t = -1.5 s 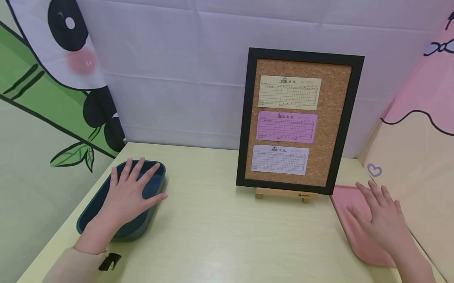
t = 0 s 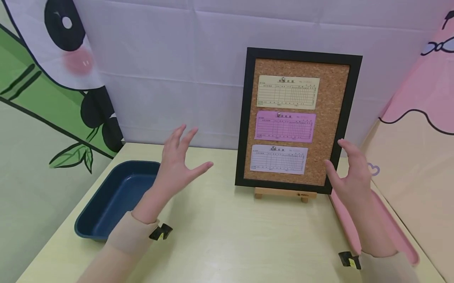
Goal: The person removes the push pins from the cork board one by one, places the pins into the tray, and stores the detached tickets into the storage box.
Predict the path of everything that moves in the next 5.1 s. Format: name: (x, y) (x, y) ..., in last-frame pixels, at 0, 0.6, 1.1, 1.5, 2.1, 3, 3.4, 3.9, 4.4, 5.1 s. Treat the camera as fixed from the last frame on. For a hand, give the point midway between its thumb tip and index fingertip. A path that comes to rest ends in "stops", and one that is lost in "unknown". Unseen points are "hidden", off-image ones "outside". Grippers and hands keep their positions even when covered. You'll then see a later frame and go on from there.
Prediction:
left hand: (199, 146) (227, 123) (246, 105) (252, 94) (256, 83) (255, 93) stops
right hand: (324, 151) (310, 123) (300, 98) (292, 85) (277, 75) stops

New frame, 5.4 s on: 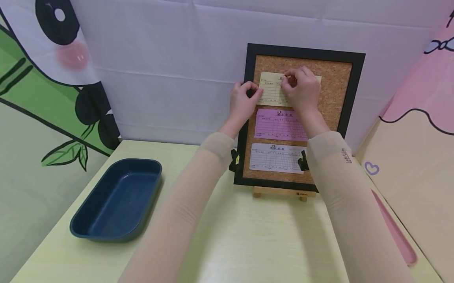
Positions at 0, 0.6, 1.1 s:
small metal push pin: (283, 77) (288, 76) (296, 73)
right hand: (280, 75) (284, 74) (290, 73)

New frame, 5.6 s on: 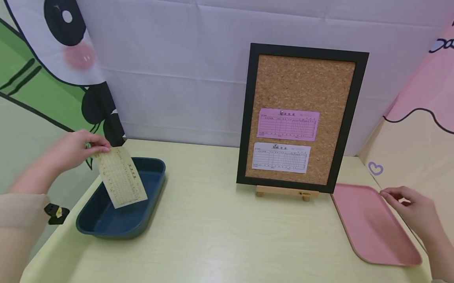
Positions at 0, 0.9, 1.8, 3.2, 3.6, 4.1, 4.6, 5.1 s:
yellow paper ticket: (122, 177) (131, 196) (134, 201) stops
small metal push pin: (380, 193) (361, 208) stops
left hand: (106, 151) (126, 170) (137, 177) (151, 151) (157, 145) (170, 140) (189, 139) (210, 135)
right hand: (375, 194) (354, 206) (353, 207) (368, 184) (367, 175) (363, 167) (356, 160) (335, 155)

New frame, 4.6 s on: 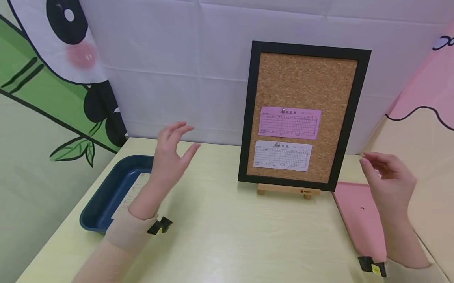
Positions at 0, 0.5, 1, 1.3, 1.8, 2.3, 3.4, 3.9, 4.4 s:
left hand: (190, 137) (212, 133) (233, 134) (243, 133) (249, 127) (254, 119) stops
right hand: (358, 158) (337, 153) (317, 141) (306, 133) (290, 119) (280, 110) stops

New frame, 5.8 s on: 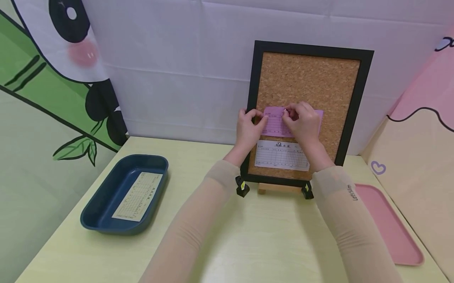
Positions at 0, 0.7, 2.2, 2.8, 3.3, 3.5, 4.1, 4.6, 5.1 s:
pink paper ticket: (291, 123) (291, 123) (279, 123) (271, 122) (263, 123) (255, 126) (227, 135) (198, 143) (160, 152)
small metal push pin: (285, 110) (285, 110) (300, 112) (322, 114) (344, 124) (356, 129) (386, 146) (398, 161) (398, 173)
left hand: (259, 118) (259, 118) (249, 119) (241, 118) (229, 117) (221, 118) (190, 123) (158, 126) (122, 134)
right hand: (280, 110) (280, 109) (294, 111) (317, 114) (341, 124) (355, 129) (382, 147) (394, 160) (394, 173)

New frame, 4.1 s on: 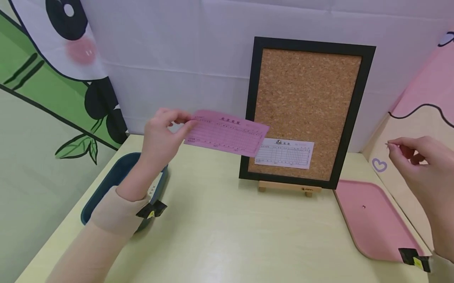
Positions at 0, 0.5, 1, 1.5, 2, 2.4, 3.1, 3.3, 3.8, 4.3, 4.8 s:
pink paper ticket: (226, 133) (196, 141) (158, 150) (128, 157) (117, 171) (123, 180) (139, 189) (140, 192) (138, 198) stops
small metal push pin: (387, 144) (399, 159) (400, 171) (395, 183) (388, 190) (380, 196) (374, 204) (372, 206) (370, 210) stops
left hand: (188, 121) (157, 125) (120, 132) (96, 136) (97, 146) (110, 155) (135, 165) (138, 168) (141, 173) (142, 173) (149, 163)
right hand: (383, 145) (395, 158) (395, 171) (390, 181) (384, 189) (376, 198) (369, 203) (367, 205) (363, 210) (362, 209) (369, 203)

